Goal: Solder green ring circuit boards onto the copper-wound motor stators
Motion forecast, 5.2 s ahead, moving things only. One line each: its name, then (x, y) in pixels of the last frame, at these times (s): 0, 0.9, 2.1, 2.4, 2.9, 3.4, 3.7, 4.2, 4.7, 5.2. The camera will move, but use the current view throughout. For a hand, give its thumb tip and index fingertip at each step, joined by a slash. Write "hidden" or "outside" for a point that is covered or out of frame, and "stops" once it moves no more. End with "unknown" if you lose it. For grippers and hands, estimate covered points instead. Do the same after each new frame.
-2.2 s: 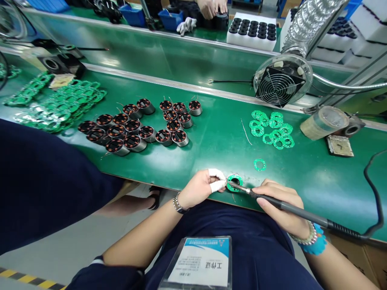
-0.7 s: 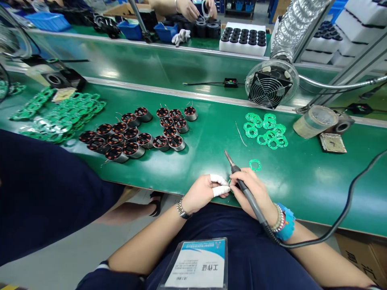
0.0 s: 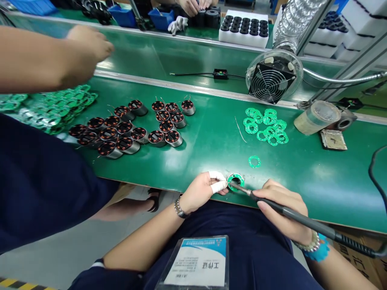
soldering iron: (284, 211) (260, 194) (282, 211) (285, 216) (285, 215) (290, 210) (289, 211) (354, 164) (301, 165) (266, 169)
motor stator with green ring board: (236, 183) (236, 183) (237, 183) (238, 184) (237, 183) (237, 183) (237, 183) (240, 167) (224, 76) (217, 77)
left hand: (231, 185)/(227, 185) (224, 186)/(226, 184) (233, 187)/(229, 189) (231, 188)/(229, 189) (232, 188)/(230, 188) (233, 188)/(229, 189) (233, 189)/(228, 187) (241, 176)/(238, 150) (227, 85)/(220, 71) (196, 104)/(185, 100)
right hand: (261, 202)/(252, 196) (241, 190)/(237, 177) (259, 200)/(254, 191) (263, 207)/(255, 201) (263, 207)/(253, 201) (271, 201)/(263, 194) (272, 201)/(263, 195) (328, 148)/(330, 138) (290, 159)/(287, 152) (259, 167)/(252, 161)

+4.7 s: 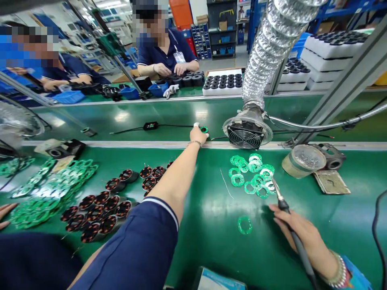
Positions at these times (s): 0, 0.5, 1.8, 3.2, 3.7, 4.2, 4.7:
soldering iron: (294, 234) (256, 239) (251, 289) (280, 289) (281, 287) outside outside
motor stator with green ring board: (204, 131) (197, 136) hidden hidden hidden hidden hidden
copper-wound motor stator: (174, 168) (175, 168) (215, 276) (216, 254) (216, 250) (216, 252) (216, 255)
green ring circuit board: (244, 225) (242, 227) (230, 263) (234, 264) stops
left hand: (209, 136)/(202, 125) (179, 164)/(169, 162) outside/(222, 266) (219, 267)/(220, 244) (219, 263)/(221, 240) (218, 263)/(222, 242) (217, 267)/(222, 247)
right hand: (280, 222)/(274, 214) (249, 234)/(239, 228) (235, 272)/(230, 265) (261, 278)/(253, 271) (262, 275)/(254, 267) (261, 281)/(252, 276) (263, 286)/(253, 281)

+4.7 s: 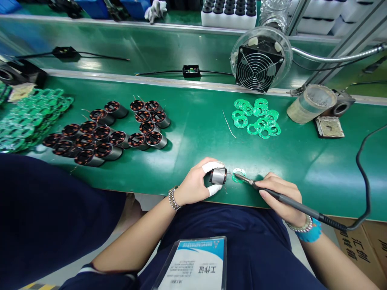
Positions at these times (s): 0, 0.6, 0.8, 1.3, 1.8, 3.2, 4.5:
soldering iron: (278, 197) (276, 201) (276, 198) (277, 200) (278, 190) (238, 187) (238, 184)
green ring circuit board: (238, 175) (238, 175) (238, 175) (238, 175) (238, 175) (223, 176) (224, 175)
right hand: (261, 191)/(253, 187) (259, 194)/(251, 191) (260, 193)/(252, 189) (260, 193)/(253, 189) (264, 188)/(262, 179) (218, 186)/(215, 169) (220, 186)/(218, 168)

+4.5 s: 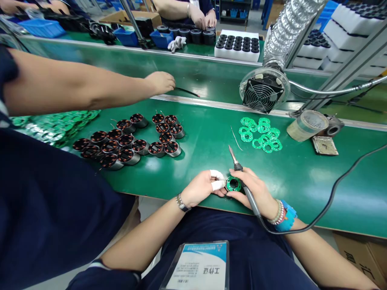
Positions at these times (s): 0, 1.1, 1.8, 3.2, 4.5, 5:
soldering iron: (247, 191) (275, 200) (253, 189) (279, 211) (255, 203) (270, 207)
left hand: (231, 184)/(226, 184) (230, 184)/(226, 185) (224, 191)/(225, 186) (230, 191)/(228, 192) (237, 195)/(233, 195) (234, 193)/(230, 194)
right hand: (230, 193)/(230, 176) (256, 196)/(249, 192) (236, 190)/(231, 178) (260, 204)/(253, 200) (241, 193)/(235, 187) (252, 197)/(246, 191)

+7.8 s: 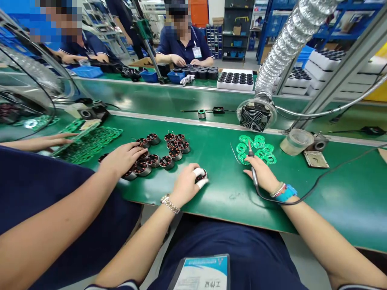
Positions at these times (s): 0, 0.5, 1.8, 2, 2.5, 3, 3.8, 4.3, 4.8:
soldering iron: (254, 172) (250, 188) (275, 204) (272, 203) (271, 203) (272, 203) (264, 204) (253, 196) (251, 200)
copper-wound motor stator: (200, 176) (219, 194) (222, 191) (222, 191) (223, 191) (223, 190) (227, 192) stops
green ring circuit board: (246, 160) (241, 182) (238, 192) (238, 192) (238, 192) (238, 192) (248, 199) (241, 195) (234, 202)
left hand: (206, 179)/(205, 174) (218, 204)/(217, 186) (223, 198)/(226, 188) (223, 198)/(226, 188) (223, 197)/(227, 188) (223, 197)/(226, 187) (231, 201)/(229, 183) (232, 202)/(228, 186) (228, 201)/(226, 187)
right hand: (246, 170)/(242, 162) (240, 186)/(237, 176) (260, 199)/(255, 196) (257, 199)/(252, 197) (256, 200)/(250, 197) (256, 200)/(251, 196) (255, 199)/(249, 194) (239, 198)/(237, 188) (235, 210)/(234, 191)

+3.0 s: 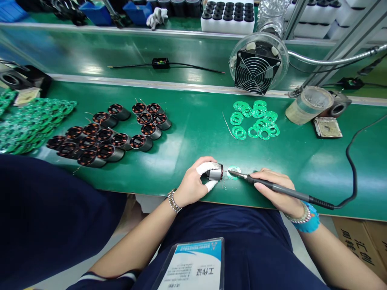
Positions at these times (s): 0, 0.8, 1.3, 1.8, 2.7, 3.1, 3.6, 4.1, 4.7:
soldering iron: (275, 187) (265, 188) (252, 182) (250, 186) (236, 175) (230, 174) (233, 186) (232, 186) (263, 200)
green ring circuit board: (233, 172) (245, 180) (237, 178) (228, 185) (222, 175) (220, 178) (219, 175) (219, 175) (224, 174)
left hand: (215, 179)/(219, 169) (224, 185)/(221, 165) (227, 184)/(221, 167) (222, 183)/(218, 168) (212, 172)/(210, 165) (217, 176)/(213, 176) stops
right hand: (256, 183)/(249, 179) (254, 182)/(247, 177) (234, 184)/(232, 172) (229, 197)/(227, 175) (222, 184)/(217, 166) (217, 173)/(210, 167) (222, 180)/(213, 174) (222, 180)/(213, 175) (242, 191)/(233, 187)

